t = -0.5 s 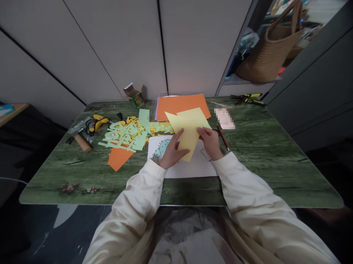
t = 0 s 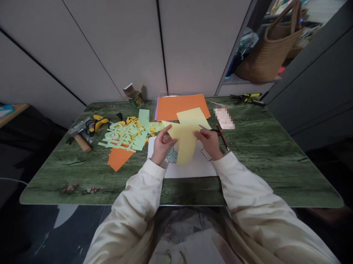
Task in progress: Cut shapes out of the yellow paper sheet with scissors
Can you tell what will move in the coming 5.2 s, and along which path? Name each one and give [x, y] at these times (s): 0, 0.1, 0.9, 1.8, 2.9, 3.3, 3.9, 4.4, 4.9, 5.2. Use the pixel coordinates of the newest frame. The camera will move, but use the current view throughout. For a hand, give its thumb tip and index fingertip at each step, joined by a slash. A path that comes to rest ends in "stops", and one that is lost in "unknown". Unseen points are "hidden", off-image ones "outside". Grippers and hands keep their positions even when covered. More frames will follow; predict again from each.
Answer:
L-shaped yellow paper piece: [185, 138] [185, 138] [186, 138] [190, 140] [189, 150] [184, 144] [182, 141] [177, 134] stops
left hand: [177, 140]/[170, 126] [179, 142]/[171, 126] [183, 143]/[171, 127] [184, 144]/[173, 127] [182, 147]/[182, 137] [177, 140]/[175, 132] [172, 136]/[170, 130] [164, 132]/[160, 125] stops
right hand: [195, 132]/[203, 141] [195, 131]/[203, 140] [198, 130]/[198, 136] [200, 127]/[198, 133] [189, 137]/[190, 142] [190, 135]/[192, 144] [191, 136]/[194, 143] [193, 134]/[194, 139] stops

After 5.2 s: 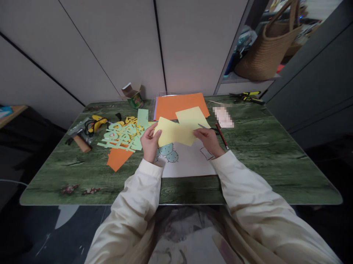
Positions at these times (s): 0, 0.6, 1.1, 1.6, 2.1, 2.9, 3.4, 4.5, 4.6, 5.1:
L-shaped yellow paper piece: [176, 133] [176, 133] [181, 144] [186, 152] [184, 146] stops
left hand: [160, 131]/[157, 123] [160, 131]/[156, 123] [171, 137]/[170, 130] [179, 144]/[179, 137] [174, 138]/[174, 132] [173, 136]/[172, 131] stops
right hand: [194, 132]/[192, 136] [195, 130]/[192, 135] [194, 133]/[191, 141] [188, 142]/[187, 144] [230, 122]/[226, 118] [233, 123]/[233, 115] unknown

